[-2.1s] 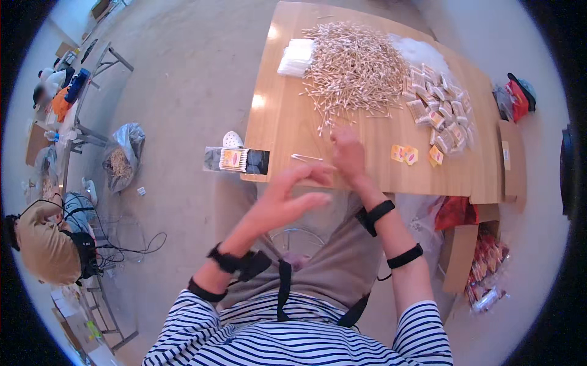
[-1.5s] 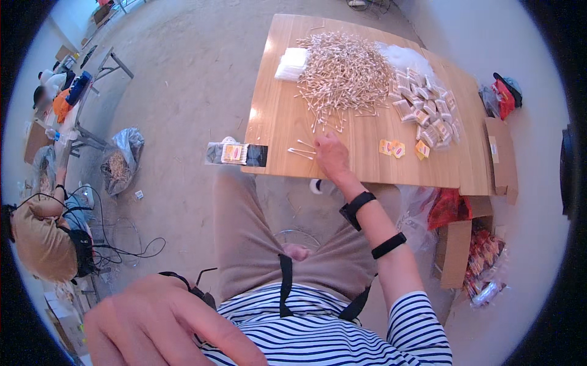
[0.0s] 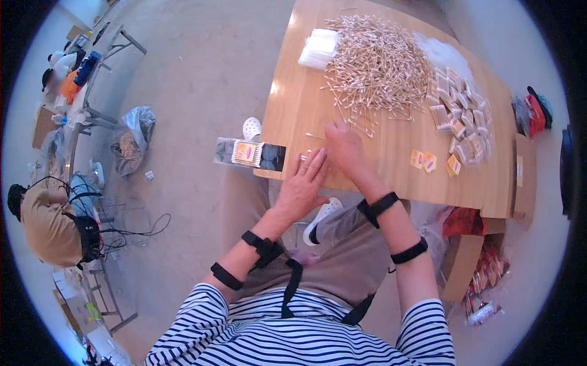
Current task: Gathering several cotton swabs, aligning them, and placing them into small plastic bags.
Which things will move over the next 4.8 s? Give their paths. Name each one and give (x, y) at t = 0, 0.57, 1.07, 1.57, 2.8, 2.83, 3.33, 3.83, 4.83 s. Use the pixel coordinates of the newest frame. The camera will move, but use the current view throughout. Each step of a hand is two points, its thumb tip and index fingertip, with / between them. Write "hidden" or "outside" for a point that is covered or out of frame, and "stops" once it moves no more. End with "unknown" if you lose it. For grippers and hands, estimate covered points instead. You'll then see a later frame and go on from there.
right hand: (329, 141)/(328, 134) (337, 155)/(338, 151) (332, 157)/(335, 153) (338, 142)/(342, 138) (344, 145)/(344, 140) (352, 139)/(351, 136) (372, 124)/(373, 120) (377, 127)/(379, 126) (343, 139)/(346, 136)

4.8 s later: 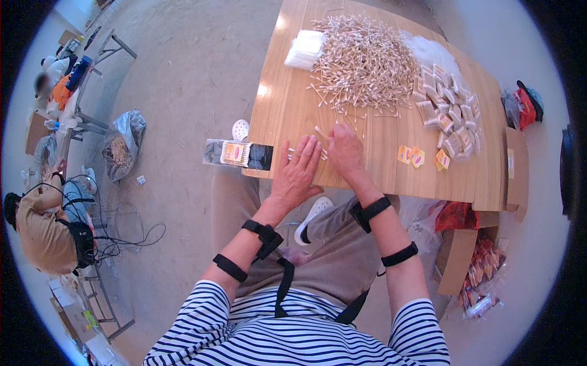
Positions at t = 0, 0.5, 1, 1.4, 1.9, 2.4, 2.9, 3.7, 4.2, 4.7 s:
right hand: (329, 138)/(332, 135) (323, 140)/(328, 136) (335, 135)/(339, 132) (342, 138)/(339, 136) (324, 140)/(325, 138) (323, 143)/(324, 141) (347, 134)/(352, 133) (349, 130)/(353, 127) (333, 138)/(332, 135) (329, 130)/(333, 126)

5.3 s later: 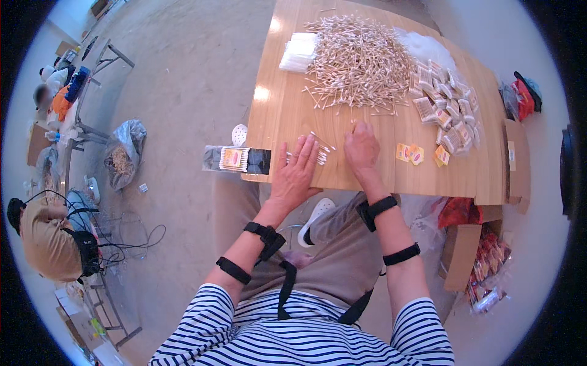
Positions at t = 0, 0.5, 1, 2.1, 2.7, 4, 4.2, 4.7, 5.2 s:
right hand: (348, 133)/(355, 127) (342, 138)/(341, 132) (347, 137)/(348, 134) (309, 188)/(319, 143) (306, 186)/(311, 146) (309, 182)/(321, 143) (306, 183)/(316, 144) (307, 180)/(311, 144) (307, 182)/(310, 144)

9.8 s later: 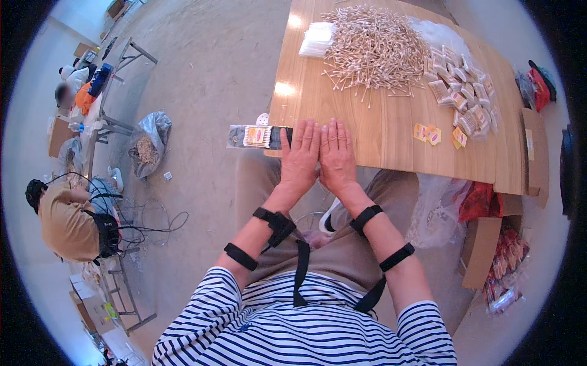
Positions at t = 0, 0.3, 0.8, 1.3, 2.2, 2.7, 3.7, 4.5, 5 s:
bunch of cotton swabs: (323, 142) (324, 142) (322, 142) (312, 142) (295, 142) (278, 139) (285, 138) (275, 137) (281, 136)
left hand: (315, 166)/(314, 126) (313, 164)/(317, 128) (313, 160)/(315, 129) (315, 158)/(315, 127) (248, 129)/(257, 131) stops
right hand: (325, 157)/(326, 128) (335, 167)/(349, 125) (327, 162)/(332, 126) (327, 159)/(325, 131) (300, 165)/(301, 131) (284, 161)/(287, 128) (281, 164)/(299, 125) (282, 149)/(288, 123) (278, 158)/(298, 121)

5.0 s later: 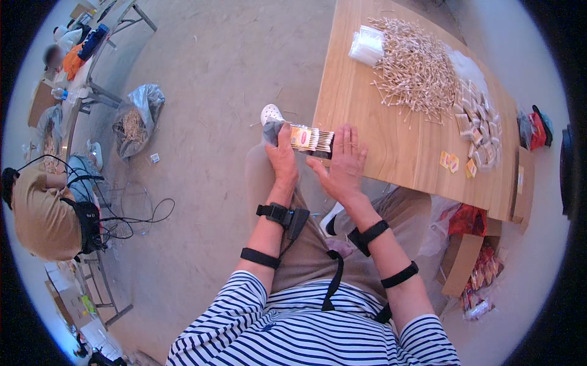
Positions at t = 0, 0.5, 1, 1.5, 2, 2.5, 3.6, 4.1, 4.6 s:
bunch of cotton swabs: (317, 140) (314, 140) (310, 139) (303, 138) stops
single cotton swab: hidden hidden hidden hidden hidden hidden hidden (365, 107) (370, 142)
left hand: (285, 125)/(286, 125) (286, 126)/(289, 126) (286, 125)/(288, 125) (279, 122)/(281, 120) (280, 123)/(282, 122) (281, 123)/(283, 124) (269, 123)/(270, 122) (282, 139)/(269, 129) (366, 174)/(368, 144)
right hand: (310, 162)/(338, 127) (302, 170)/(333, 131) (301, 169)/(325, 129) (300, 170)/(323, 128) (300, 170)/(323, 130) (309, 168)/(324, 125) (318, 160)/(339, 126) (351, 132)/(368, 107) (375, 151)/(382, 146)

